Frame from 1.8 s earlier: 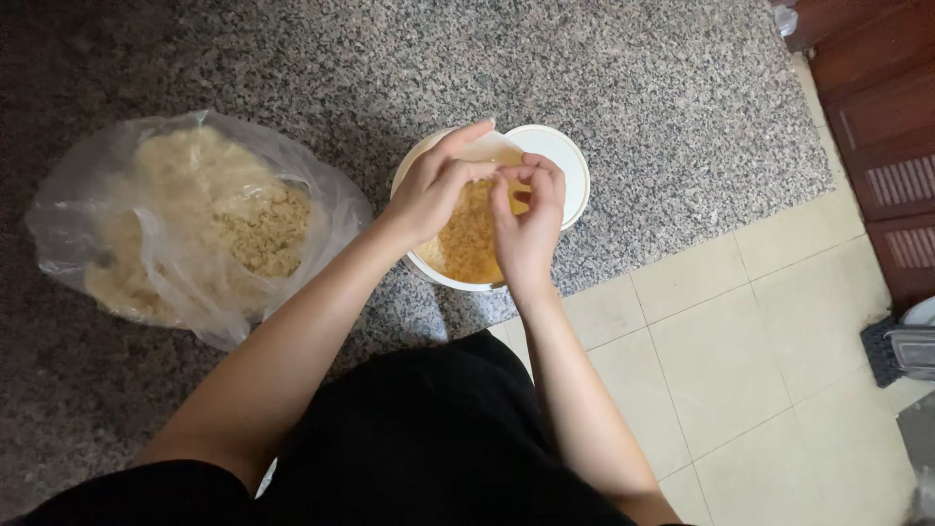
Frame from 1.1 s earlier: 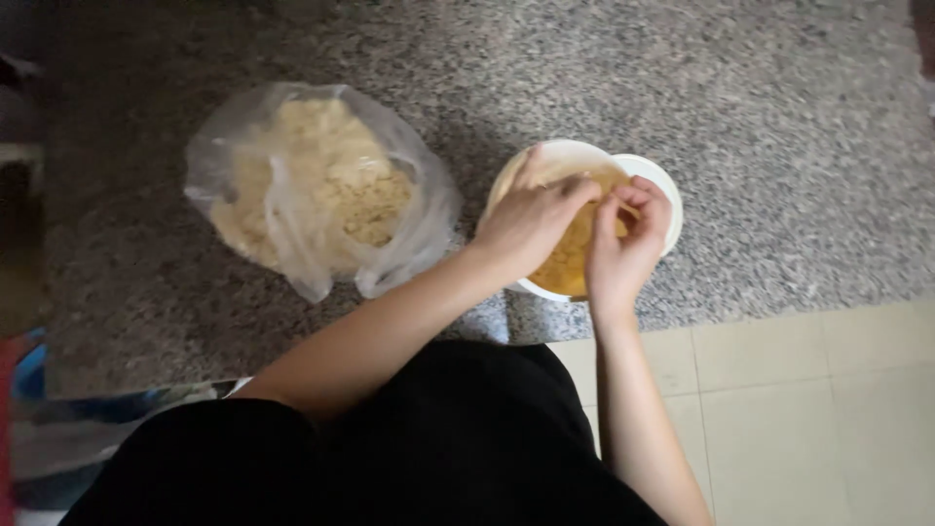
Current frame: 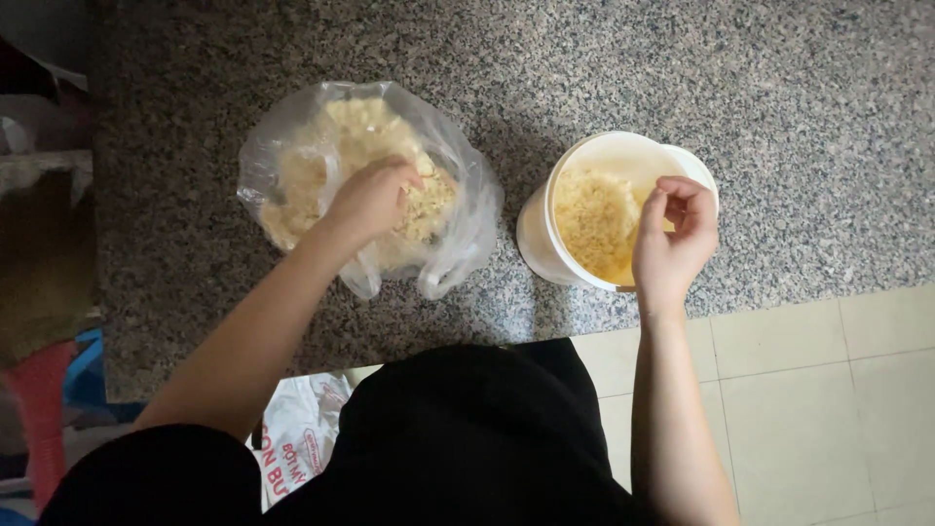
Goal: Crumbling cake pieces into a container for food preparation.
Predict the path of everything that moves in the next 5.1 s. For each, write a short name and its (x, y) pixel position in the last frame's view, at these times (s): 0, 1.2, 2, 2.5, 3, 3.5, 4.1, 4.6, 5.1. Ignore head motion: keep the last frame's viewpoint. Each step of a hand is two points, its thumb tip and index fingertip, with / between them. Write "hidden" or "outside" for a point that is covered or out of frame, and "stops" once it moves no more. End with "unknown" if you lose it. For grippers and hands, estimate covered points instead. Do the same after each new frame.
pale crumbly cake piece: (412, 178) (424, 172) (601, 204) (607, 211) (605, 206) (605, 202) (598, 202) (605, 192) (605, 193)
left hand: (399, 192)/(416, 186) (407, 184)/(403, 172) (630, 160)/(628, 185) (633, 202)/(631, 195) (620, 195)/(619, 201) (617, 187)/(618, 192) (624, 151)/(636, 177) (626, 194)/(624, 180) (627, 194)/(620, 196)
right hand: (660, 190)/(659, 185) (661, 191)/(662, 185) (645, 199)/(616, 217) (641, 196)/(640, 196) (649, 203)/(647, 204) (677, 210)/(675, 207) (628, 203)/(636, 194) (636, 201)/(635, 195) (637, 200)/(642, 193)

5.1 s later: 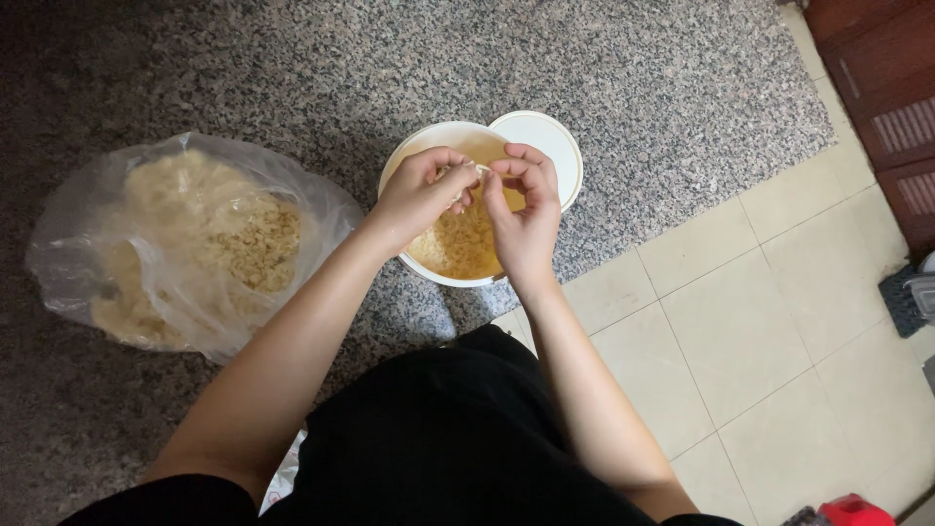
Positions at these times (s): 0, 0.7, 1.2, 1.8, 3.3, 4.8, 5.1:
left hand: (479, 171)/(478, 173) (471, 176)/(471, 164) (479, 170)/(475, 164) (476, 174)/(472, 172) (448, 139)/(472, 146) (484, 187)/(483, 180) (479, 182)/(476, 179)
right hand: (489, 175)/(492, 167) (488, 176)/(494, 173) (482, 180)/(487, 175) (479, 186)/(477, 183) (464, 186)/(470, 169) (500, 166)/(494, 167) (523, 164)/(513, 160)

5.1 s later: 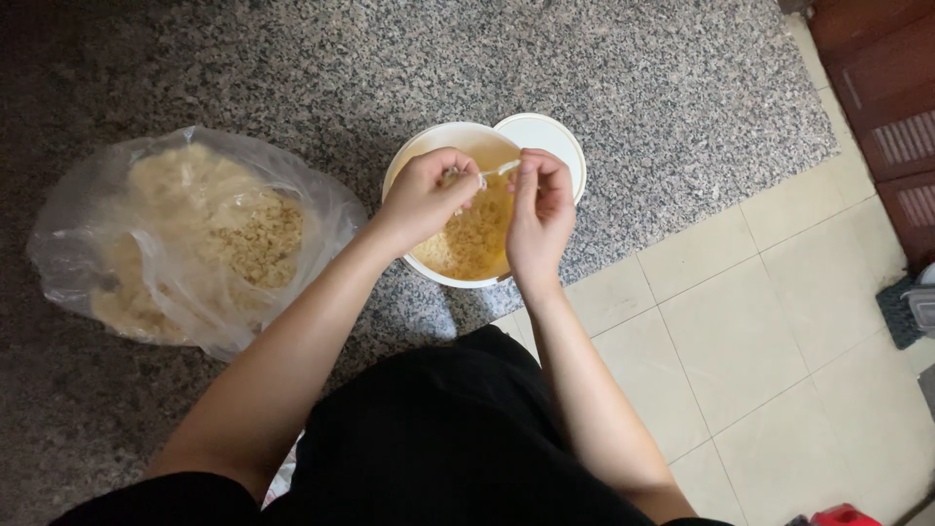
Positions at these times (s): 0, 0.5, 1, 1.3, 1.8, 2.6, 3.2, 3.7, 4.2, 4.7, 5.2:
left hand: (483, 183)/(480, 180) (476, 179)/(484, 172) (485, 178)/(483, 181) (476, 176)/(474, 173) (484, 180)/(481, 180) (486, 179)/(483, 185) (480, 180)/(478, 180) (478, 181)/(476, 180) (461, 171)/(472, 173) (469, 171)/(473, 146) (482, 179)/(483, 171)
right hand: (528, 166)/(517, 162) (504, 165)/(496, 166) (510, 163)/(502, 165) (517, 163)/(504, 167) (494, 169)/(487, 166) (493, 173)/(486, 177) (488, 179)/(486, 180) (517, 173)/(511, 177) (487, 170)/(489, 166) (489, 174)/(495, 155) (499, 168)/(494, 163)

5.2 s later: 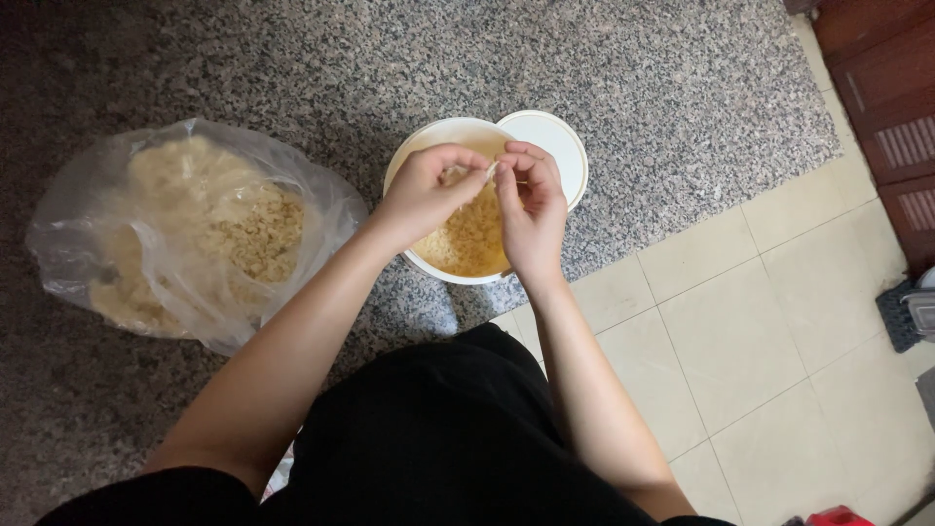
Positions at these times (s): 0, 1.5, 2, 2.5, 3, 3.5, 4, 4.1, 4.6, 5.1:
left hand: (486, 176)/(487, 168) (478, 172)/(477, 171) (451, 138)/(474, 141) (468, 170)/(473, 139) (473, 163)/(476, 159) (471, 166)/(482, 149) (475, 162)/(477, 137) (469, 154)/(477, 140) (456, 141)/(464, 119) (481, 169)/(482, 166)
right hand: (502, 165)/(497, 159) (517, 167)/(509, 164) (506, 178)/(507, 155) (486, 171)/(487, 170) (510, 164)/(512, 165) (479, 176)/(489, 169) (475, 179)/(482, 164) (485, 176)/(488, 170) (469, 183)/(473, 177) (487, 174)/(492, 171)

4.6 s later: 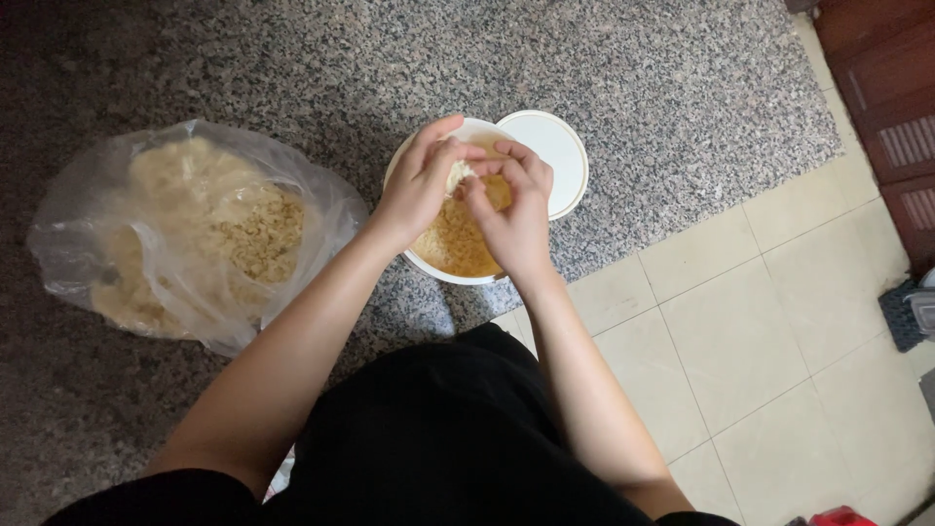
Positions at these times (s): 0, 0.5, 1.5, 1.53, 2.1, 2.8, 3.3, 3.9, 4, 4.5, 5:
left hand: (456, 141)/(464, 119) (481, 168)/(482, 165) (471, 166)/(475, 166) (472, 166)/(476, 166) (477, 165)/(478, 166) (480, 164)/(481, 166) (476, 158)/(477, 161) (486, 174)/(482, 169) (484, 175)/(480, 172) (486, 181)/(481, 173) (469, 166)/(473, 163)
right hand: (469, 183)/(473, 176) (487, 173)/(492, 171) (508, 178)/(519, 158) (506, 178)/(513, 159) (483, 177)/(486, 174) (484, 180)/(487, 180) (482, 186)/(482, 188) (488, 174)/(490, 175) (487, 175)/(489, 175) (488, 174)/(490, 180) (525, 169)/(512, 175)

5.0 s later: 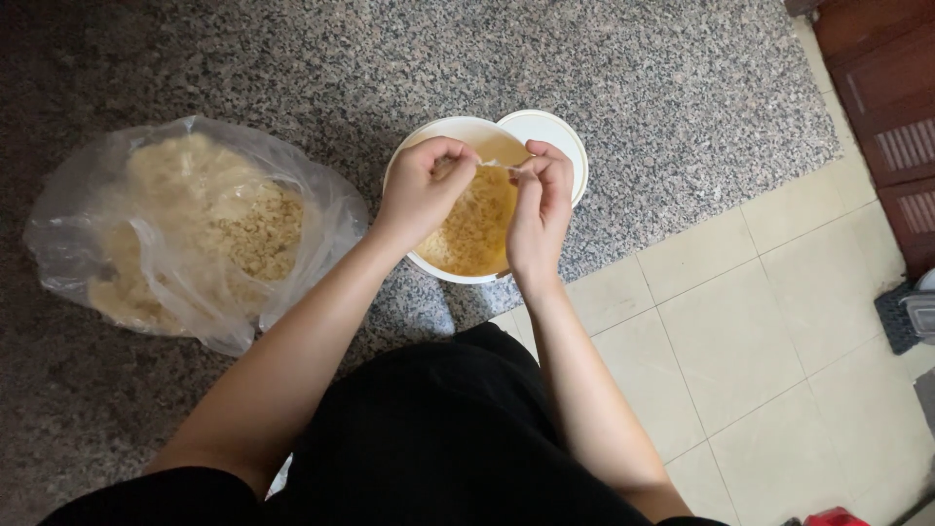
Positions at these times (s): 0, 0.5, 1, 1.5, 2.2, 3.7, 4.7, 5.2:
pale crumbly cake piece: (456, 168) (453, 174) (467, 170) (462, 167) (454, 171) (457, 171) (447, 167) (435, 163)
left hand: (472, 165)/(475, 162) (445, 137)/(474, 168) (460, 171)/(464, 132) (466, 169)/(474, 147) (490, 172)/(485, 164) (483, 172)/(481, 172) (480, 158)/(476, 166) (415, 100)/(456, 132)
right hand: (528, 169)/(515, 176) (491, 177)/(491, 164) (486, 174)/(489, 177) (499, 171)/(496, 171) (507, 163)/(503, 170) (484, 174)/(487, 172) (501, 167)/(490, 172) (465, 187)/(471, 175)

